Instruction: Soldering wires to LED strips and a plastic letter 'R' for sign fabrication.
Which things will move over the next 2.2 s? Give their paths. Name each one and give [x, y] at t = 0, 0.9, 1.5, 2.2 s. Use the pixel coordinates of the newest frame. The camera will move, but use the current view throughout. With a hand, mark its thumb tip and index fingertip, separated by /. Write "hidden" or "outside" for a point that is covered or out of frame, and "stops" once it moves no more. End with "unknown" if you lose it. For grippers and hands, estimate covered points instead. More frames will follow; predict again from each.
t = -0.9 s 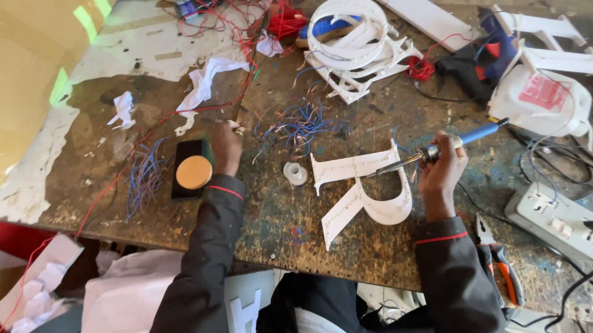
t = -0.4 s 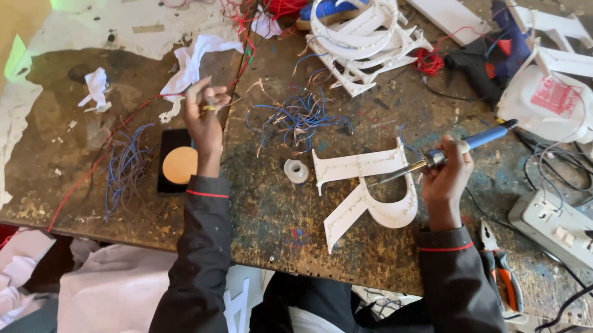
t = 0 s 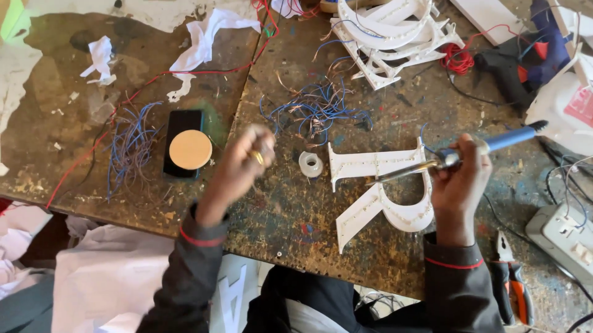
blue-handled soldering iron: [454, 156] [399, 160] [392, 161] [389, 161]
short thin brown wire: [256, 143] [288, 189] [284, 193] [284, 193]
left hand: [268, 140]/[272, 144] [300, 188]/[303, 189] [306, 190]/[307, 188] [307, 190]/[307, 187]
right hand: [460, 136]/[456, 148] [396, 146]/[387, 156] [390, 146]/[381, 158] [387, 147]/[378, 159]

